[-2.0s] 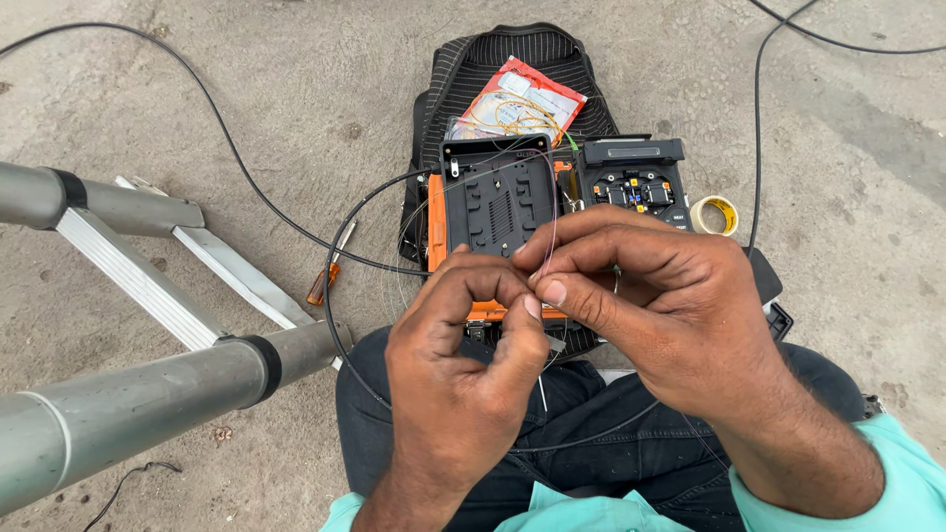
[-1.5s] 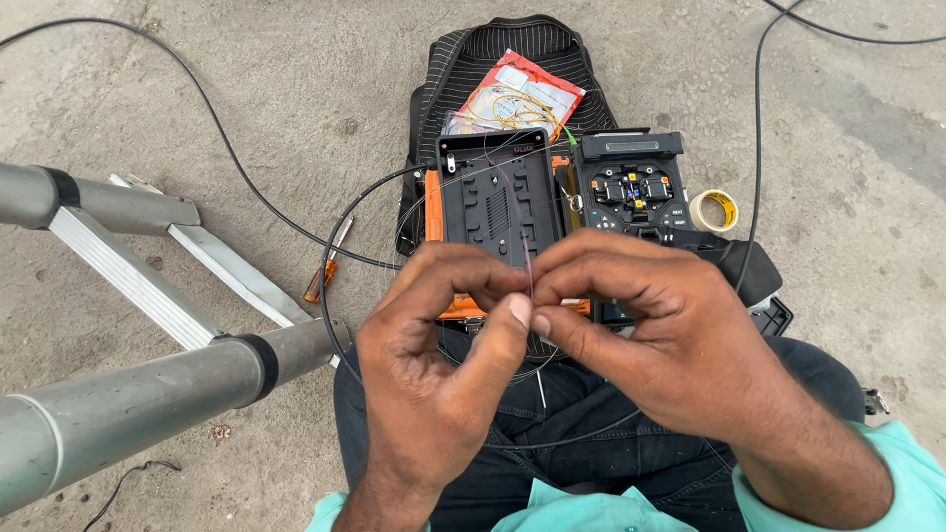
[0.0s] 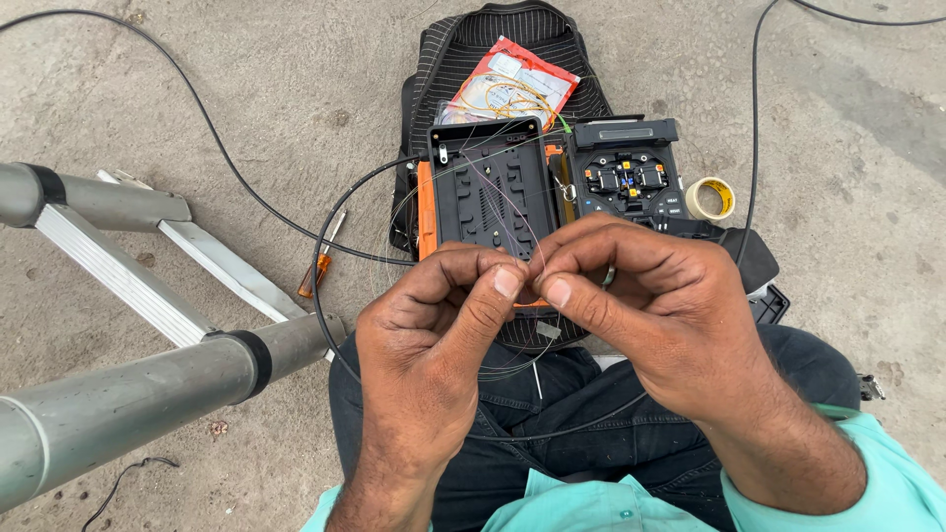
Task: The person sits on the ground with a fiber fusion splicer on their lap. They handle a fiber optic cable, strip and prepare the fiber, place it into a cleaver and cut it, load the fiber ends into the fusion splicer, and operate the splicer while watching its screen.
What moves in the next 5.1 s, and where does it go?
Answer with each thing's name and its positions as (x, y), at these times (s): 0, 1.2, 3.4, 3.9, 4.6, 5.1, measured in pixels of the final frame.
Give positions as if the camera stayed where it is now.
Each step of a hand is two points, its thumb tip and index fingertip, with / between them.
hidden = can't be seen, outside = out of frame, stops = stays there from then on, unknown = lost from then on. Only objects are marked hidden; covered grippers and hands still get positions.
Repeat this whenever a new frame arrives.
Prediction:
thin purple fiber strand: (534, 251) (549, 243) (486, 170) hidden hidden hidden

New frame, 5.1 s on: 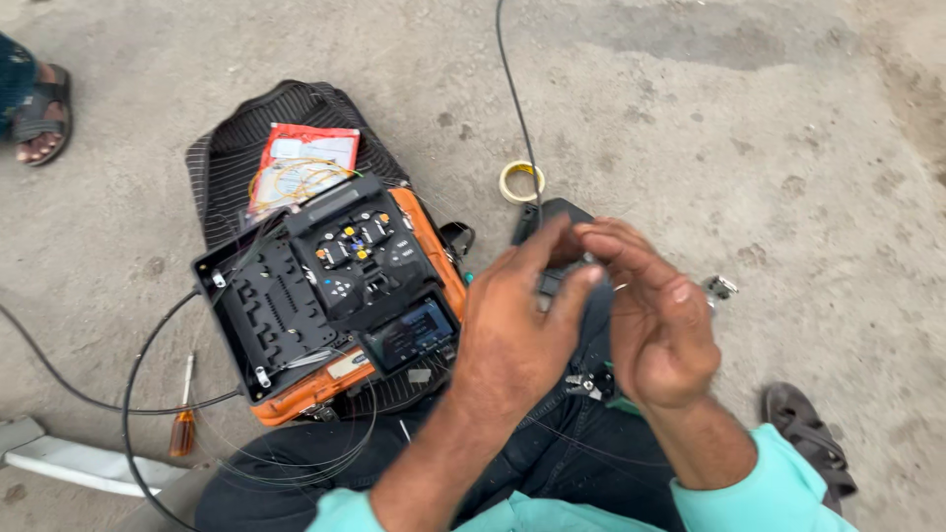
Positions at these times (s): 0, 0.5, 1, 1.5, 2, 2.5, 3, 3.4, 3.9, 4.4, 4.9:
green-handled fiber stripper: (602, 389) (602, 389) (602, 389) (602, 389) (602, 389) (602, 389) (633, 395) (647, 428) (637, 432) (640, 434) (645, 441)
thin green fiber strand: (594, 263) (593, 335) (645, 309) (623, 315) (636, 350) (645, 350) (611, 379) (616, 422) (606, 422) (606, 423) (624, 438)
left hand: (592, 270)/(573, 222) (586, 343)/(577, 318) (626, 318)/(630, 317) (600, 335)/(601, 335) (608, 363)/(610, 362) (609, 359)/(610, 362) (595, 390)/(591, 392) (601, 437)/(591, 432) (597, 438)/(584, 439) (601, 439)/(584, 442) (624, 455)/(596, 461)
right hand: (685, 283)/(602, 250) (796, 300)/(699, 257) (792, 366)/(695, 304) (734, 322)/(770, 274) (681, 342)/(692, 327) (735, 323)/(743, 320) (645, 426)/(614, 361) (618, 452)/(598, 416) (605, 450)/(593, 417) (612, 447)/(602, 425) (620, 445)/(609, 429)

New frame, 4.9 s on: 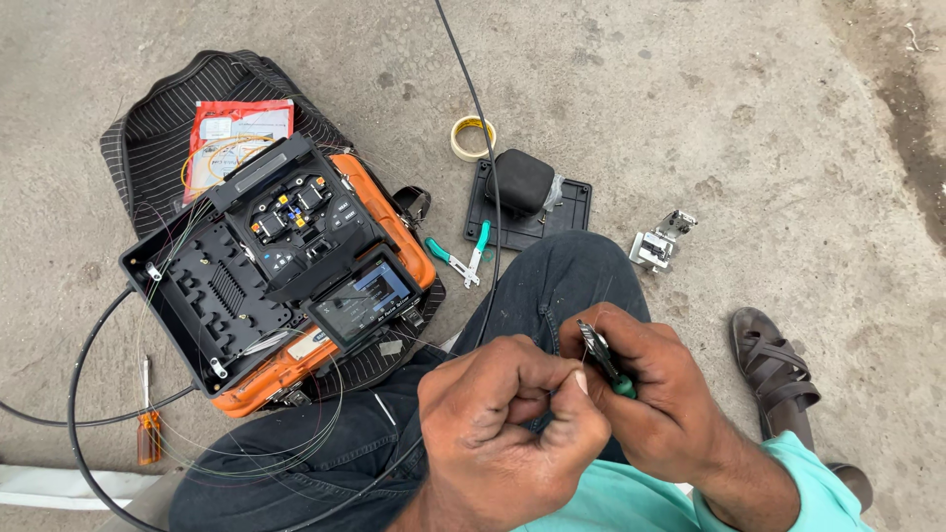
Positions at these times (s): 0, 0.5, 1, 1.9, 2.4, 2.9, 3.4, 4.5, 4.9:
green-handled fiber stripper: (605, 359) (640, 311) (736, 314) (638, 312) (633, 338) stops
silver fiber cleaver: (656, 247) (656, 247) (656, 247) (656, 247) (670, 247) (677, 244) (633, 290) (604, 338) (608, 335)
thin green fiber strand: (584, 361) (593, 377) (591, 343) (584, 323) (575, 324) (563, 299) (606, 336) (580, 361) (570, 363)
left hand: (585, 378)/(557, 388) (581, 389)/(563, 395) (583, 353)/(577, 362) (563, 336)/(559, 330) (557, 333)/(550, 321) (547, 310)/(544, 299) (587, 354)/(583, 331) (572, 380)/(571, 356) (575, 391)/(569, 340)
right hand: (586, 374)/(573, 359) (599, 323)/(602, 315) (605, 350)/(653, 307) (594, 320)/(614, 274) (638, 249)/(687, 224) (653, 257)/(673, 216) (667, 314)/(636, 237) (620, 383)/(596, 279) (616, 367)/(597, 275)

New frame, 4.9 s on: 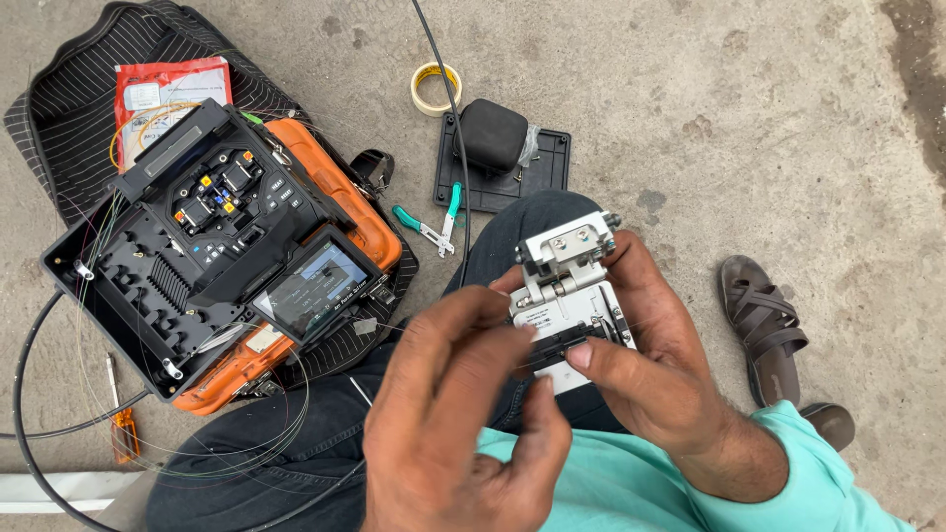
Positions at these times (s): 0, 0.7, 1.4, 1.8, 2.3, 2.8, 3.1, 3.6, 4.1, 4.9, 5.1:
silver fiber cleaver: (572, 318) (563, 325) (572, 291) (593, 292) (630, 278) (670, 247) (757, 183) (632, 215) (653, 208) hidden hidden
thin green fiber strand: (532, 349) (517, 346) hidden hidden (562, 304) (609, 280) (541, 253) (460, 172) (398, 191) (262, 124) (271, 147)
left hand: (534, 386)/(522, 332) (517, 368)/(523, 318) (590, 403)/(568, 306) (613, 353)/(592, 275) (570, 197)/(552, 142) (594, 305)/(595, 295) (524, 266)/(524, 259) (441, 198)/(445, 184) (414, 204)/(427, 178) outside (169, 187)/(151, 161)
right hand: (581, 351)/(560, 247) (576, 388)/(553, 249) (587, 366)/(572, 238) (595, 383)/(586, 210) (588, 340)/(611, 195) (678, 285)/(661, 176) (700, 226)/(755, 129) (591, 207)/(677, 169) (419, 199)/(398, 135) (284, 122)/(267, 107) (288, 144)/(274, 133)

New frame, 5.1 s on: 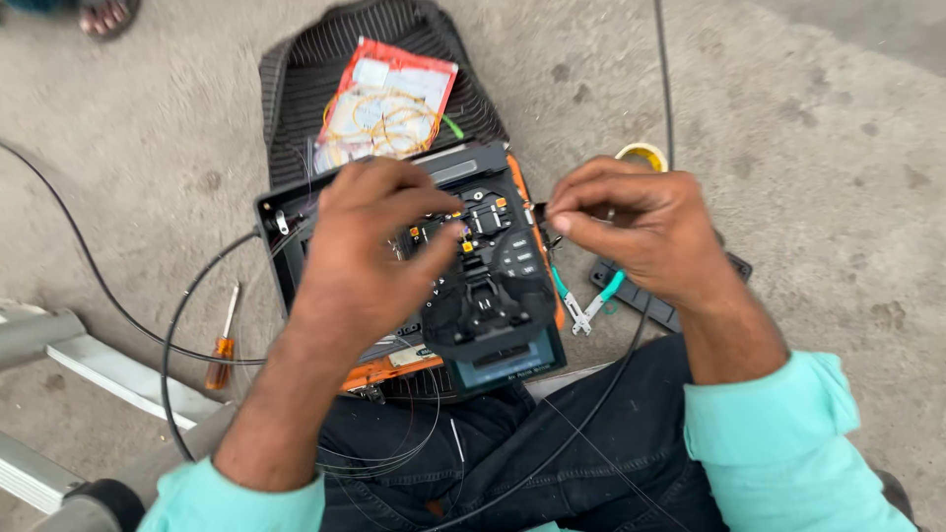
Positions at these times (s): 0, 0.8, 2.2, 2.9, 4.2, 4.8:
black splicer wind cover: (488, 315) (488, 315) (488, 315) (487, 274) (453, 226) (453, 226)
thin green fiber strand: (544, 219) (517, 222) (513, 220) (530, 219) hidden hidden
left hand: (454, 230)/(449, 200) (465, 207)/(466, 193) (473, 226)/(470, 198) (453, 300)/(450, 267) (244, 458)/(234, 431) outside/(387, 512)
right hand: (561, 222)/(556, 209) (534, 230)/(529, 212) (527, 229)/(523, 208) (544, 222)/(541, 206) unknown

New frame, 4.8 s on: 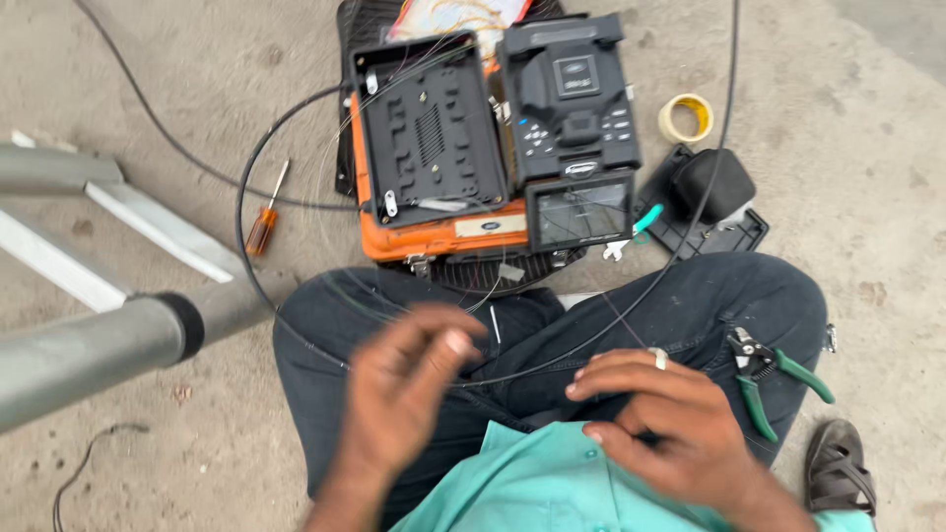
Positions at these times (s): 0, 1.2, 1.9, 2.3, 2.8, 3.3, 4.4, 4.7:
green-handled fiber stripper: (761, 369) (761, 369) (761, 369) (761, 369) (761, 369) hidden (777, 379) (711, 400)
black splicer wind cover: (571, 83) (571, 83) (571, 83) (559, 81) (592, 144) (580, 143) stops
thin pale fiber strand: hidden hidden hidden hidden (509, 108) (501, 86) (632, 346) (699, 397)
left hand: (457, 338)/(469, 326) (352, 306)/(367, 235) (493, 241)/(451, 168) (503, 135)/(497, 82) (504, 110)/(495, 101) (490, 83)/(482, 85) (599, 352)/(597, 345) (670, 418)/(660, 416)
right hand: (579, 439)/(594, 416) (708, 325)/(714, 290) (707, 221)/(719, 172) (565, 109)/(560, 36) (584, 183)/(578, 108) (547, 104)/(543, 84) (756, 408)/(740, 353) (697, 433)/(668, 407)

